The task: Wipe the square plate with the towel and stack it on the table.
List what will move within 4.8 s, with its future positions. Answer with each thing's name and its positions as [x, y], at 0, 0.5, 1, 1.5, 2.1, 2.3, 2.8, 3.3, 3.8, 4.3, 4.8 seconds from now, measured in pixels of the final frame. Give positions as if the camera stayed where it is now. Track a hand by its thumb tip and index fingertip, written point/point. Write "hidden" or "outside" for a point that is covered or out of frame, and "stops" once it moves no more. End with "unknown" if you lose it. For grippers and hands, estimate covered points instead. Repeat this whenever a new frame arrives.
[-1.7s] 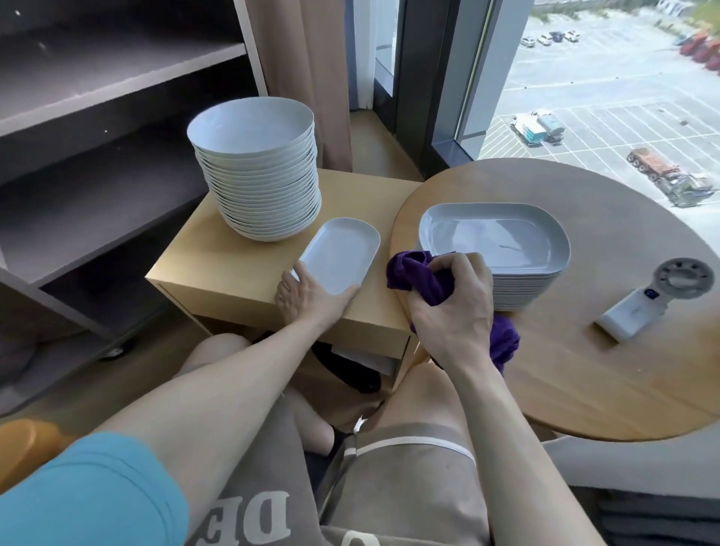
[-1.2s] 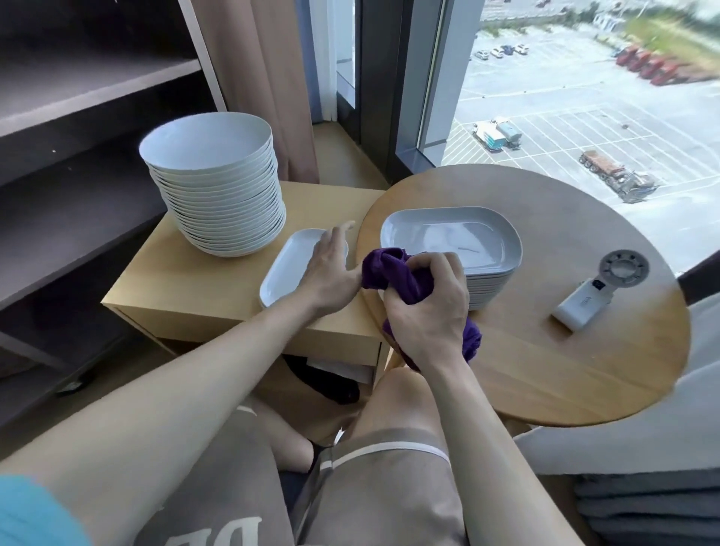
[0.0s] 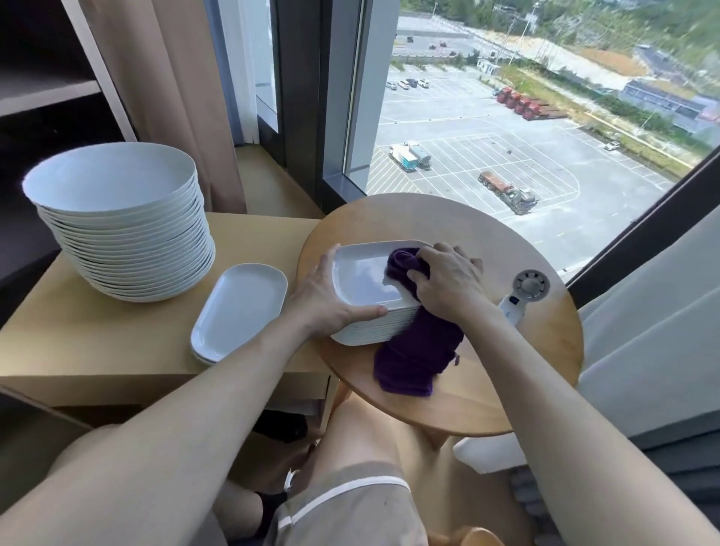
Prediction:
purple towel: [416, 332] [400, 340] [394, 341] [417, 334] [407, 342] [399, 341] [397, 342] [416, 344] [399, 341] [391, 342] [404, 331]
white rounded rectangular plate: [380, 274] [386, 266] [389, 266] [374, 274] [376, 268] [384, 267] [395, 264] [377, 270] [384, 264] [394, 263] [370, 270]
left hand: [387, 311]/[341, 245] [375, 314]/[340, 243] [371, 313]/[344, 245] [376, 313]/[340, 245] [377, 316]/[339, 243] [375, 318]/[339, 242] [376, 309]/[342, 243] [377, 311]/[340, 243] [376, 316]/[340, 242] [370, 313]/[336, 242] [370, 305]/[338, 244]
right hand: [410, 266]/[417, 266] [357, 286]/[361, 290] [337, 258]/[349, 258] [403, 254]/[421, 253] [384, 277]/[396, 293] [358, 281]/[362, 294] [349, 257]/[361, 265] [407, 272]/[422, 284] [353, 288]/[375, 294] [338, 263]/[358, 276] [395, 244]/[405, 257]

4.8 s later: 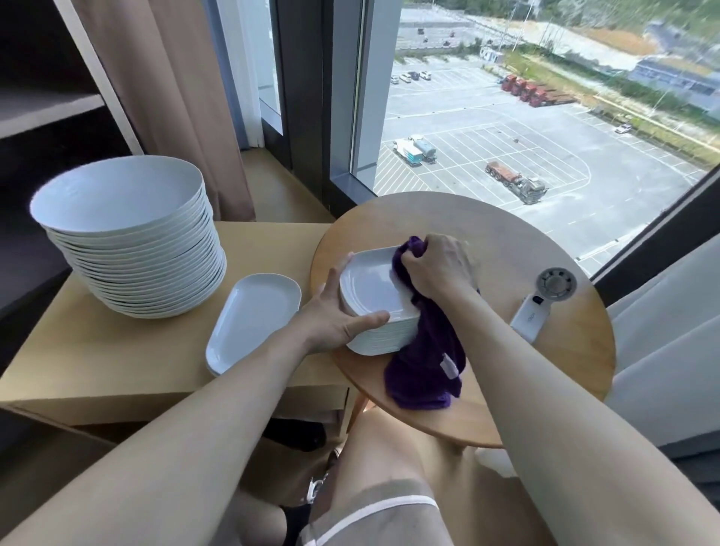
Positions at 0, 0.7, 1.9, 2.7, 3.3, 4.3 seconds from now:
purple towel: [425, 340] [417, 356] [421, 353] [416, 354] [413, 352] [385, 339]
white rounded rectangular plate: [391, 283] [407, 277] [398, 282] [408, 280] [413, 278] [335, 303]
left hand: [390, 316]/[353, 252] [393, 339]/[353, 249] [390, 332]/[353, 253] [393, 331]/[359, 256] [403, 332]/[370, 248] [351, 367]/[282, 290]
right hand: [412, 248]/[423, 262] [381, 292]/[397, 299] [416, 272]/[428, 285] [427, 300]/[443, 321] [424, 298]/[439, 319] [384, 316]/[405, 338]

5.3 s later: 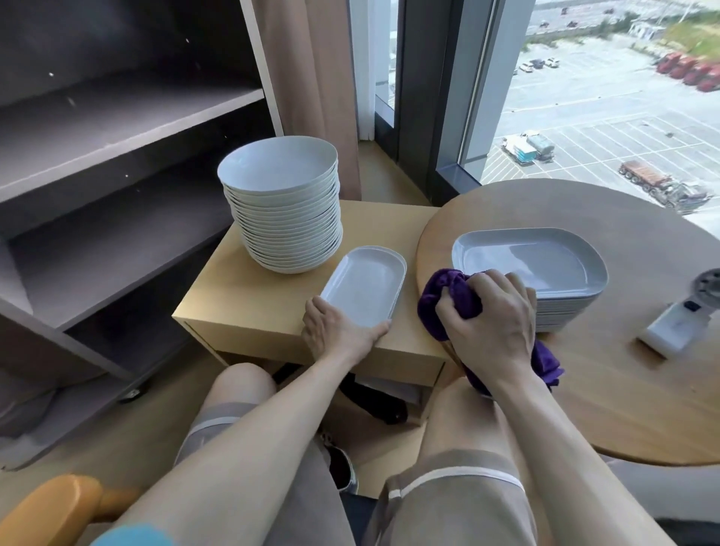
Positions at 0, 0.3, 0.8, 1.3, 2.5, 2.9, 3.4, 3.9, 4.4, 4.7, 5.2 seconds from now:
purple towel: [448, 310] [456, 305] [521, 316] [518, 328] [522, 328] [522, 341] [553, 333] [536, 331] [519, 333] [536, 337] [548, 330]
white rounded rectangular plate: [529, 262] [529, 262] [529, 262] [531, 250] [529, 248] [523, 257] [504, 252] [494, 253] [524, 250] [524, 251] [515, 252]
left hand: [393, 320]/[325, 302] [398, 316]/[318, 292] [498, 273]/[455, 223] [517, 307]/[470, 231] [500, 305]/[470, 233] [498, 308]/[465, 233] [507, 304]/[468, 231] [504, 303]/[464, 231] [500, 308]/[471, 231] [509, 305]/[472, 229] [505, 302]/[467, 230]
right hand: [448, 291]/[469, 311] [456, 288]/[477, 311] [557, 258]/[564, 284] [528, 278]/[553, 261] [473, 247]/[473, 247] [473, 243]/[485, 279] [545, 248]/[560, 263] [516, 222]/[526, 234] [462, 256]/[468, 258] [505, 277]/[515, 275] [547, 247]/[563, 246]

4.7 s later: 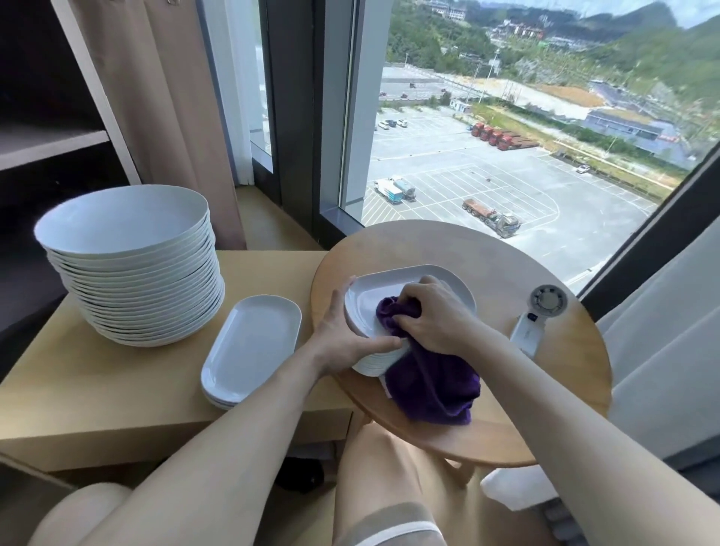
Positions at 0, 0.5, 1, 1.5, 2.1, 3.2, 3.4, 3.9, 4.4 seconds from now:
purple towel: [430, 369] [438, 359] [428, 357] [420, 374] [442, 357] [423, 368] [428, 373] [442, 359] [437, 359]
right hand: [395, 316]/[402, 313] [425, 283]/[436, 280] [392, 278]/[388, 277] [368, 318]/[379, 317] [426, 280]/[439, 273] [362, 306]/[363, 303] [382, 323]/[388, 319] [422, 283]/[435, 279] [400, 280]/[413, 272]

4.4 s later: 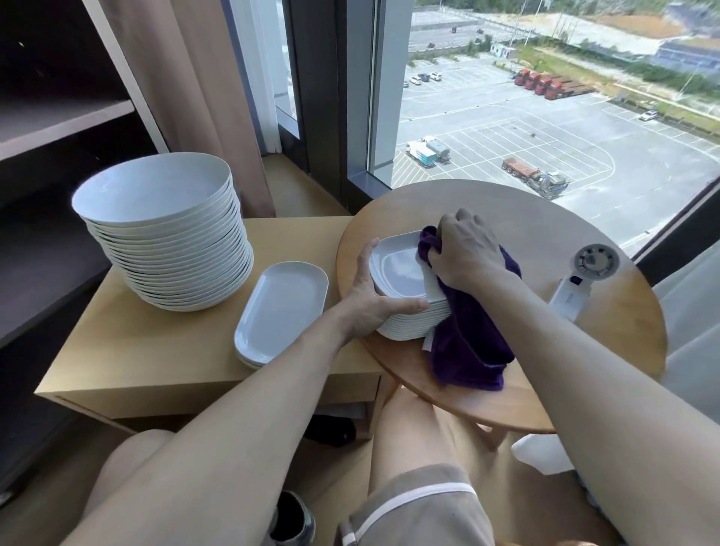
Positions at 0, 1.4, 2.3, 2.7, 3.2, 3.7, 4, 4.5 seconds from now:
purple towel: [468, 324] [457, 330] [453, 327] [441, 328] [406, 334] [390, 339] stops
white rounded rectangular plate: [422, 266] [435, 265] [440, 254] [394, 265] [341, 268] [282, 302] [273, 308] [283, 310]
left hand: [425, 308]/[378, 240] [426, 310]/[381, 239] [422, 300]/[401, 210] [391, 314]/[360, 263] [342, 315]/[282, 301] [295, 329]/[241, 339] [298, 331]/[249, 345] [316, 339]/[249, 334]
right hand: [428, 243]/[443, 234] [465, 273]/[472, 283] [458, 274]/[465, 285] [440, 278]/[446, 287] [396, 297]/[405, 307] [386, 304]/[393, 314] stops

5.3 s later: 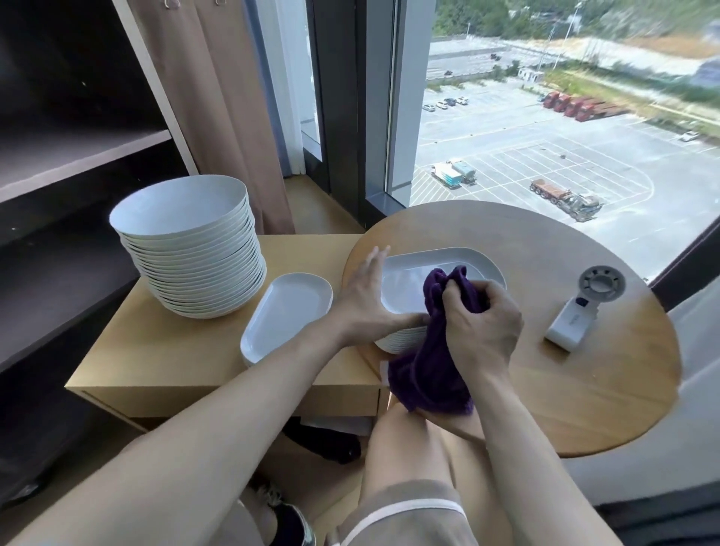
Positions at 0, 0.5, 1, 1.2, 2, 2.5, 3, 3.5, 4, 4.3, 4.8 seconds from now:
purple towel: [432, 351] [441, 350] [444, 331] [453, 324] [434, 349] [434, 344] [455, 351] [435, 348] [429, 347] [444, 343] [447, 353]
left hand: [430, 316]/[388, 245] [424, 324]/[388, 252] [425, 323]/[391, 254] [427, 323]/[390, 253] [411, 325]/[384, 251] [414, 314]/[389, 253] [425, 325]/[387, 254] [413, 327]/[381, 254] [407, 321]/[389, 256] [412, 323]/[386, 254] [413, 323]/[387, 255]
right hand: [453, 282]/[454, 294] [472, 279]/[473, 294] [463, 232]/[467, 243] [456, 226]/[463, 227] [402, 297]/[401, 298] [417, 273]/[398, 261] [485, 296]/[464, 284] [420, 291]/[398, 296] [408, 272]/[392, 262] [457, 270]/[444, 257] [476, 295]/[460, 295]

